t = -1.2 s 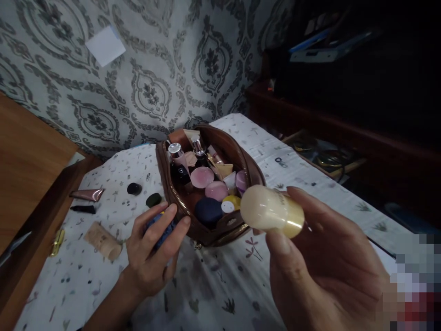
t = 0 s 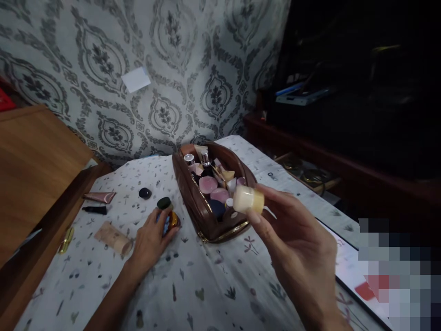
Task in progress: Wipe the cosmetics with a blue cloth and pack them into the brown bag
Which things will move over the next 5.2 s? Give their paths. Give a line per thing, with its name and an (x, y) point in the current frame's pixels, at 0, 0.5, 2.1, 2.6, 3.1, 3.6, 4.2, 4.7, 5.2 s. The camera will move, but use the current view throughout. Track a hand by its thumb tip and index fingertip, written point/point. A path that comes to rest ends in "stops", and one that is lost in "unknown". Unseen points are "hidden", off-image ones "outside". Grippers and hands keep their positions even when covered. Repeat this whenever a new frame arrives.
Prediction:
cream bottle with yellow cap: (248, 200) (234, 176) hidden hidden hidden (199, 197) hidden hidden hidden
blue cloth: (166, 222) (182, 210) (185, 218) (188, 217) (183, 221) (182, 221) (143, 210) (156, 229) (158, 244)
small amber jar: (173, 220) (173, 220) (173, 220) (173, 220) (173, 220) (173, 220) (173, 220) (167, 222) (164, 230)
left hand: (174, 224)/(170, 209) (178, 218)/(201, 197) (188, 223)/(201, 204) (190, 223)/(201, 202) (186, 224)/(196, 202) (185, 224)/(195, 201) (152, 207)/(154, 194) (168, 228)/(165, 213) (170, 247)/(170, 229)
right hand: (248, 210)/(254, 188) (236, 186)/(237, 164) (202, 190)/(200, 192) unknown

